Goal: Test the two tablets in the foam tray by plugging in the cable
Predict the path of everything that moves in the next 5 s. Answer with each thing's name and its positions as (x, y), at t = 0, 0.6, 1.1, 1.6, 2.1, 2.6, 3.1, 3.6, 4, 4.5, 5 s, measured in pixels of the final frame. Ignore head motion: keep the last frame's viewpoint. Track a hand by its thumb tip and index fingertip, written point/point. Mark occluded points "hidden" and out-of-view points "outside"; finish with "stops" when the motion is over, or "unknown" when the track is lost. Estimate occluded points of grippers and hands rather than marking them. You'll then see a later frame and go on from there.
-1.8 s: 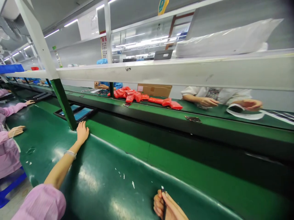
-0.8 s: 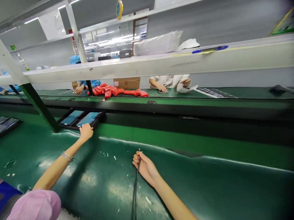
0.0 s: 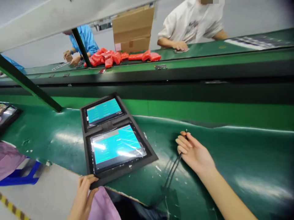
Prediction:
black foam tray: (110, 130) (104, 143) stops
black tablet with teal screen: (116, 146) (103, 166) (102, 170) (105, 168) (111, 171) stops
black tablet with teal screen: (104, 111) (104, 121) stops
black cable bunch: (173, 169) (169, 170) (170, 168) (167, 168) (166, 184) (160, 185) (156, 186) (156, 184) stops
left hand: (93, 186)/(96, 180) (88, 159)/(92, 154) (103, 144)/(100, 150) (103, 144)/(103, 151) (94, 151)/(94, 145) (90, 164)/(81, 153) (95, 163)/(87, 149) (98, 157)/(101, 147) (101, 158)/(104, 148) (131, 154)/(123, 147) (138, 181)/(140, 159)
right hand: (185, 133)/(186, 136) (180, 134)/(180, 137) (179, 134)/(172, 134) (164, 138)/(165, 142) (143, 159)/(147, 162) (138, 155)/(147, 162) (138, 154)/(144, 165) (142, 154)/(144, 167) (140, 155)/(142, 166) (139, 155)/(140, 166) (138, 157)/(144, 167)

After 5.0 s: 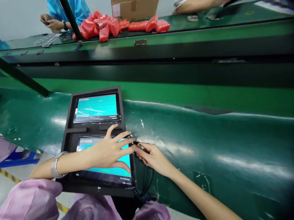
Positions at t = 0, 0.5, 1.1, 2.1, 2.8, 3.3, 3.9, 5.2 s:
black cable bunch: (150, 174) (158, 167) (165, 170) (163, 167) (163, 164) (162, 162) (161, 161) (165, 164)
left hand: (132, 172)/(135, 149) (128, 181)/(135, 163) (111, 167)/(131, 154) (117, 192)/(119, 171) (100, 181)/(109, 177) (76, 159)/(76, 146) (75, 159)/(77, 146) (73, 112)/(79, 116)
right hand: (134, 147)/(140, 156) (148, 142)/(151, 152) (156, 136)/(158, 146) (155, 136)/(156, 146) stops

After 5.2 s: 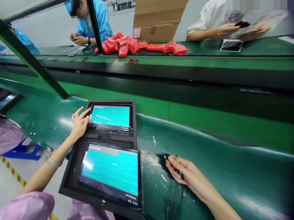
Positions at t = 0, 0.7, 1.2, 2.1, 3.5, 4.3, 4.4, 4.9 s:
black foam tray: (107, 142) (113, 149) (139, 141) (134, 139) (121, 160) stops
black tablet with teal screen: (112, 171) (126, 176) (162, 148) (159, 148) (137, 202) stops
black tablet with teal screen: (110, 117) (108, 122) (115, 123) (115, 121) (123, 133) (128, 135) stops
black cable bunch: (179, 191) (197, 199) (216, 217) (222, 214) hidden (187, 185) (187, 185) (186, 182)
left hand: (89, 118)/(93, 122) (81, 179)/(81, 161) (139, 199)/(155, 197) (102, 105)/(104, 107) (147, 113)/(141, 117) (151, 134)/(154, 118) (146, 152)/(156, 124) (117, 129)/(114, 114)
right hand: (169, 156)/(168, 168) (198, 159)/(199, 177) (228, 177)/(227, 198) (245, 173)/(246, 193) unknown

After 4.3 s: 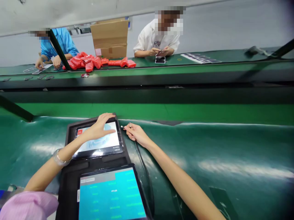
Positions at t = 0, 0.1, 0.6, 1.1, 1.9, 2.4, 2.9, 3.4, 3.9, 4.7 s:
black cable bunch: (142, 164) (142, 164) (142, 162) (140, 160) (141, 159) (142, 159) (143, 160) (144, 160) (142, 159) (140, 156)
left hand: (114, 132)/(115, 119) (112, 148)/(116, 124) (87, 136)/(83, 124) (92, 147)/(83, 128) (94, 146)/(90, 126) (93, 140)/(97, 130) (109, 151)/(116, 141) (105, 140)/(110, 130) (90, 122)/(94, 117) (85, 126)/(83, 117)

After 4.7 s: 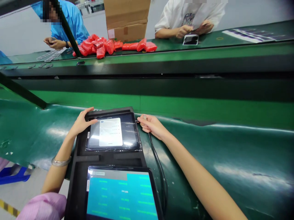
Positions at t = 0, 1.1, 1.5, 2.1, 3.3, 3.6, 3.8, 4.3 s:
black foam tray: (109, 161) (109, 161) (109, 161) (109, 161) (100, 127) (96, 121) (98, 118) (108, 92)
black tablet with teal screen: (122, 195) (122, 195) (122, 195) (122, 195) (114, 130) (117, 116) (118, 113) (126, 86)
black tablet with teal screen: (112, 133) (112, 133) (112, 133) (112, 133) (86, 110) (81, 112) (80, 109) (93, 87)
black cable bunch: (158, 160) (162, 162) (163, 165) (162, 165) (191, 188) (193, 181) (192, 177) (193, 172)
left hand: (96, 119)/(93, 109) (124, 130)/(127, 125) (126, 124)/(127, 121) (143, 131)/(146, 107) (78, 101)/(72, 102) (77, 120)/(75, 112) (96, 129)/(103, 121) (109, 99)/(115, 95)
right hand: (138, 118)/(145, 122) (140, 118)/(146, 123) (141, 118)/(145, 123) (140, 118)/(147, 121) (196, 137)/(192, 140) (192, 136)/(189, 141) (191, 136)/(189, 142) (188, 137)/(187, 144)

